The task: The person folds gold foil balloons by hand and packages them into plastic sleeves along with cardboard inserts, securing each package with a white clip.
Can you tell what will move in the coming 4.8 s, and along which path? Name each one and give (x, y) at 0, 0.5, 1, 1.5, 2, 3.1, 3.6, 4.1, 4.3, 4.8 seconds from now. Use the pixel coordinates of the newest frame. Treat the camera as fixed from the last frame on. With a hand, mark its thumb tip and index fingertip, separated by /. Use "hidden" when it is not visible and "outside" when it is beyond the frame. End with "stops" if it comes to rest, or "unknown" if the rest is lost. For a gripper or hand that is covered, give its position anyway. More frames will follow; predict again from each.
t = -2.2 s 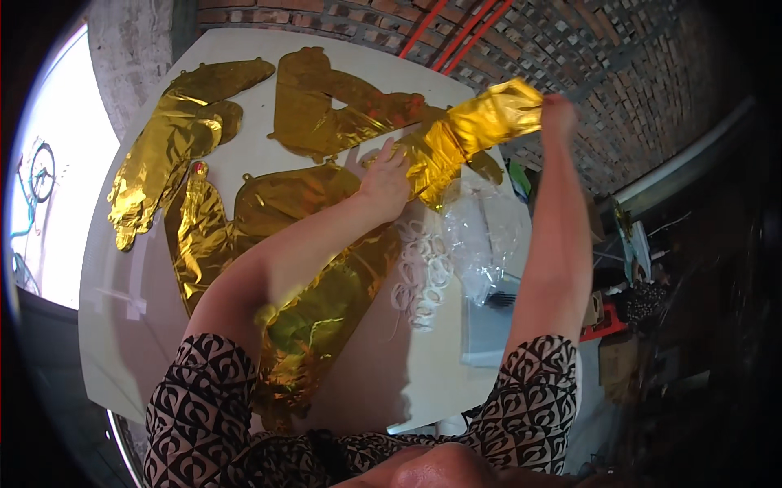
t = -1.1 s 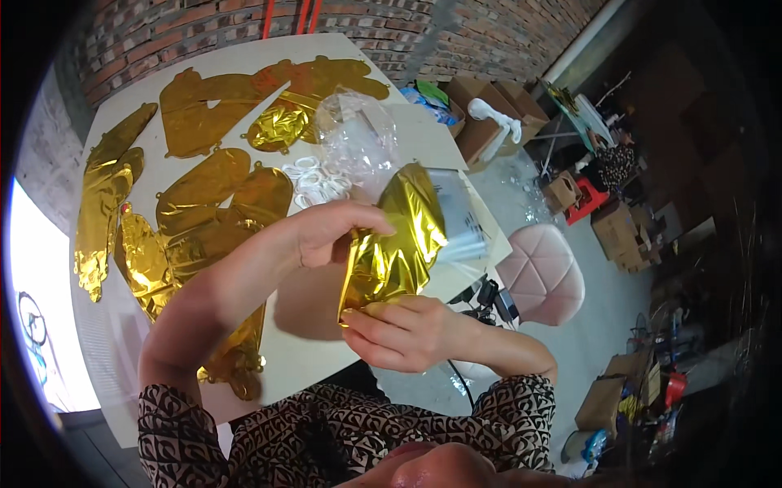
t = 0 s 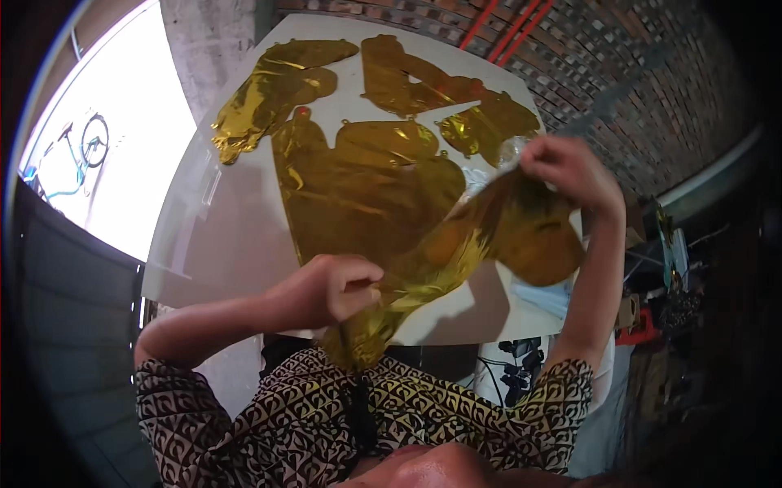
gold foil balloon: (458, 250) (384, 196) (371, 200) (365, 214) (363, 207) (366, 193) stops
layered gold foil balloons: (360, 195) (360, 195) (360, 195) (360, 195) (360, 195) (360, 195) (302, 174) (326, 181) (332, 182) (335, 186)
left hand: (375, 297)/(377, 284) (342, 229)/(336, 204) (342, 219)/(332, 194) (316, 265)/(317, 241) (309, 292)/(306, 278) (293, 167)/(275, 155) (287, 164)/(272, 134) (336, 158)/(330, 134) (330, 169)/(339, 147) (316, 194)/(317, 163)
right hand: (524, 168)/(523, 167) (374, 113)/(369, 109) (375, 279)/(372, 251) (368, 305)/(365, 270) (348, 302)/(344, 274) (322, 280)/(308, 250) unknown

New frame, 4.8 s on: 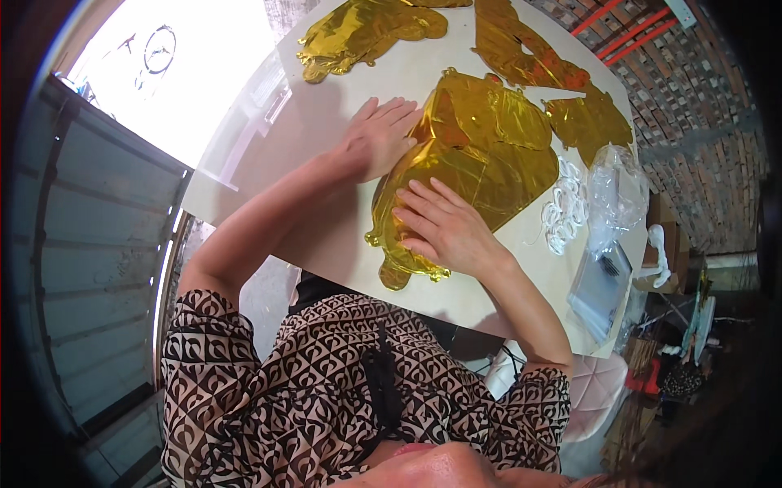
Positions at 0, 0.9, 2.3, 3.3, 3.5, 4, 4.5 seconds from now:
gold foil balloon: (464, 161) (466, 163) (478, 173) (470, 172) stops
layered gold foil balloons: (434, 140) (439, 144) (470, 143) hidden hidden hidden hidden
left hand: (408, 143)/(417, 109) (436, 162)/(441, 134) (433, 155)/(449, 128) (438, 79)/(425, 65) (439, 84)/(424, 66) (434, 76)/(431, 70) (432, 68)/(432, 69)
right hand: (407, 245)/(399, 211) (392, 252)/(383, 220) (383, 254)/(384, 217) (382, 264)/(377, 229) (381, 265)/(377, 231) unknown

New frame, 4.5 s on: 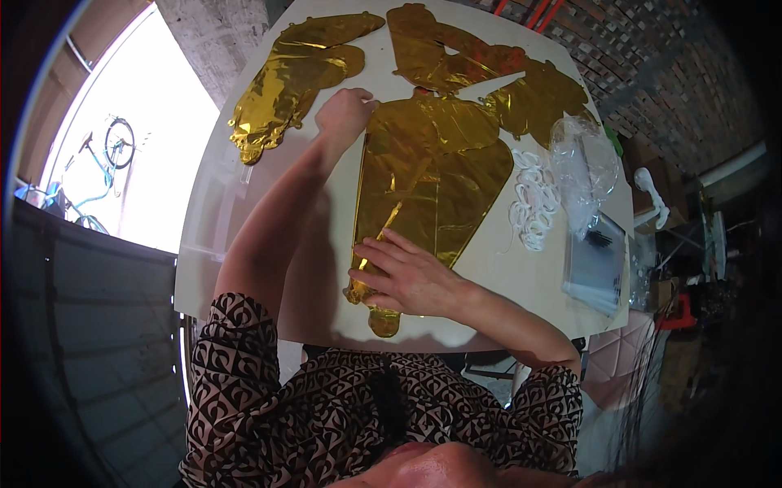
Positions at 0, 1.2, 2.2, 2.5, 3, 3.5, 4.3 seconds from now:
left hand: (367, 105)/(369, 105) (386, 219)/(393, 181) (391, 219)/(399, 181) unknown
right hand: (370, 302)/(355, 274) (410, 302)/(399, 278) (374, 300)/(368, 288) (366, 308)/(363, 285) (365, 307)/(362, 281) (358, 311)/(354, 286) (367, 310)/(360, 284)

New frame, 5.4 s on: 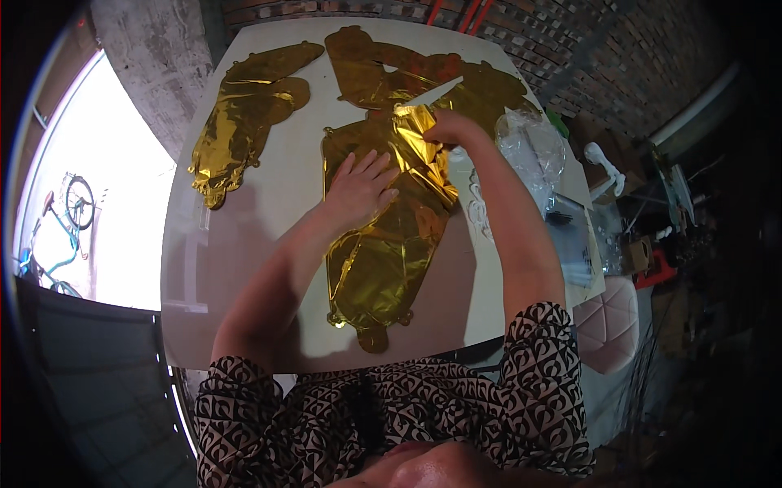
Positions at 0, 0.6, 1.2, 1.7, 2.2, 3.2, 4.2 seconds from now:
gold foil balloon: (389, 222) (379, 225) (378, 228) (373, 225) (372, 223) (380, 223) (372, 223)
left hand: (393, 193)/(394, 169) (384, 194)/(392, 173) (387, 191)/(388, 173) (375, 191)/(389, 158) (375, 194)/(384, 166) (381, 195)/(368, 198) (374, 193)/(387, 168)
right hand: (421, 140)/(428, 130) (402, 142)/(404, 128) (425, 162)/(415, 179) (414, 165)/(421, 159) (386, 141)/(385, 132) (413, 125)/(421, 117) (368, 140)/(366, 127)

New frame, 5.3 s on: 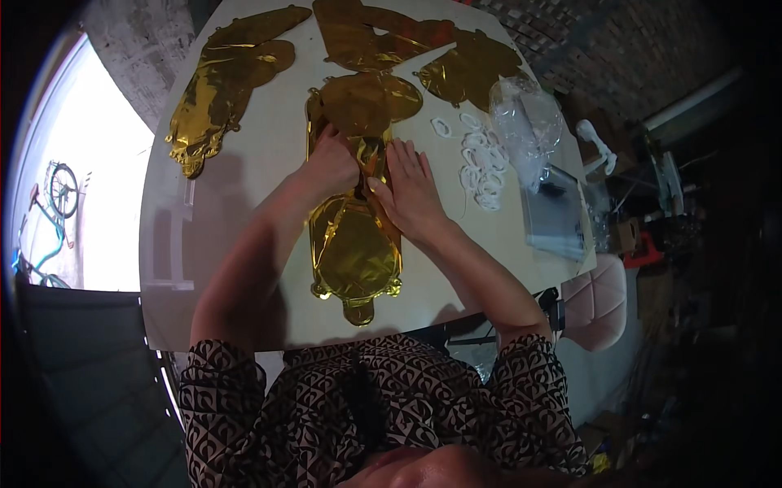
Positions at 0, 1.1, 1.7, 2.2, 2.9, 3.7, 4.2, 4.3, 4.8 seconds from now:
left hand: (367, 161)/(382, 131) (369, 150)/(380, 115) (381, 132)/(388, 121) (345, 121)/(348, 107) (367, 145)/(369, 128) (370, 156)/(365, 131) stops
right hand: (374, 183)/(393, 146) (361, 190)/(382, 142) (362, 192)/(368, 149) (361, 194)/(360, 160) (393, 145)/(390, 125) (388, 87)/(399, 69) (376, 109)/(375, 92) (369, 113)/(369, 93) (372, 113)/(367, 94)

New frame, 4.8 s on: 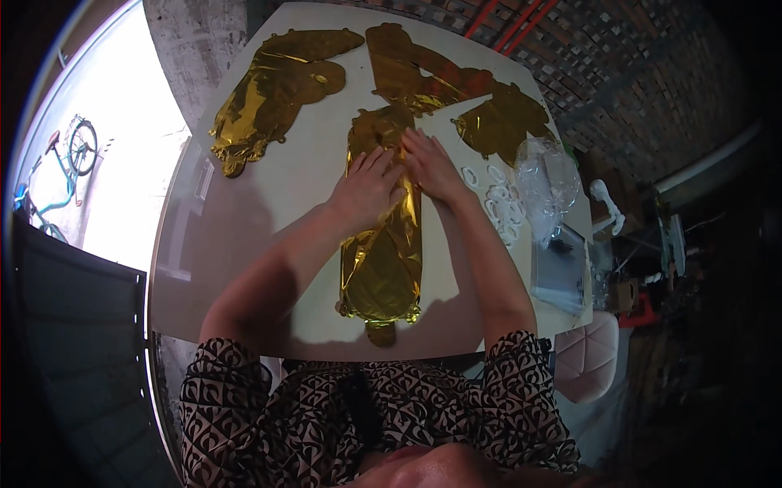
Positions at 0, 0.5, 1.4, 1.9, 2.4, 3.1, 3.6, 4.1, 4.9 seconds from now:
gold foil balloon: (382, 222) (378, 222) (369, 223) (368, 225) (372, 227) (375, 229) (376, 246) stops
left hand: (400, 190)/(397, 165) (390, 172)/(392, 149) (398, 181)/(405, 159) (401, 179)/(408, 157) (364, 215)/(375, 200) (325, 312)/(334, 299) (338, 346)/(342, 331) (364, 278)/(377, 235) (366, 270)/(372, 231)
right hand: (408, 151)/(405, 131) (400, 165)/(399, 141) (395, 268)/(399, 227) (403, 279)/(398, 239) (398, 254)/(397, 215) (424, 286)/(408, 276) (434, 309)/(415, 302) (397, 199)/(399, 166) unknown

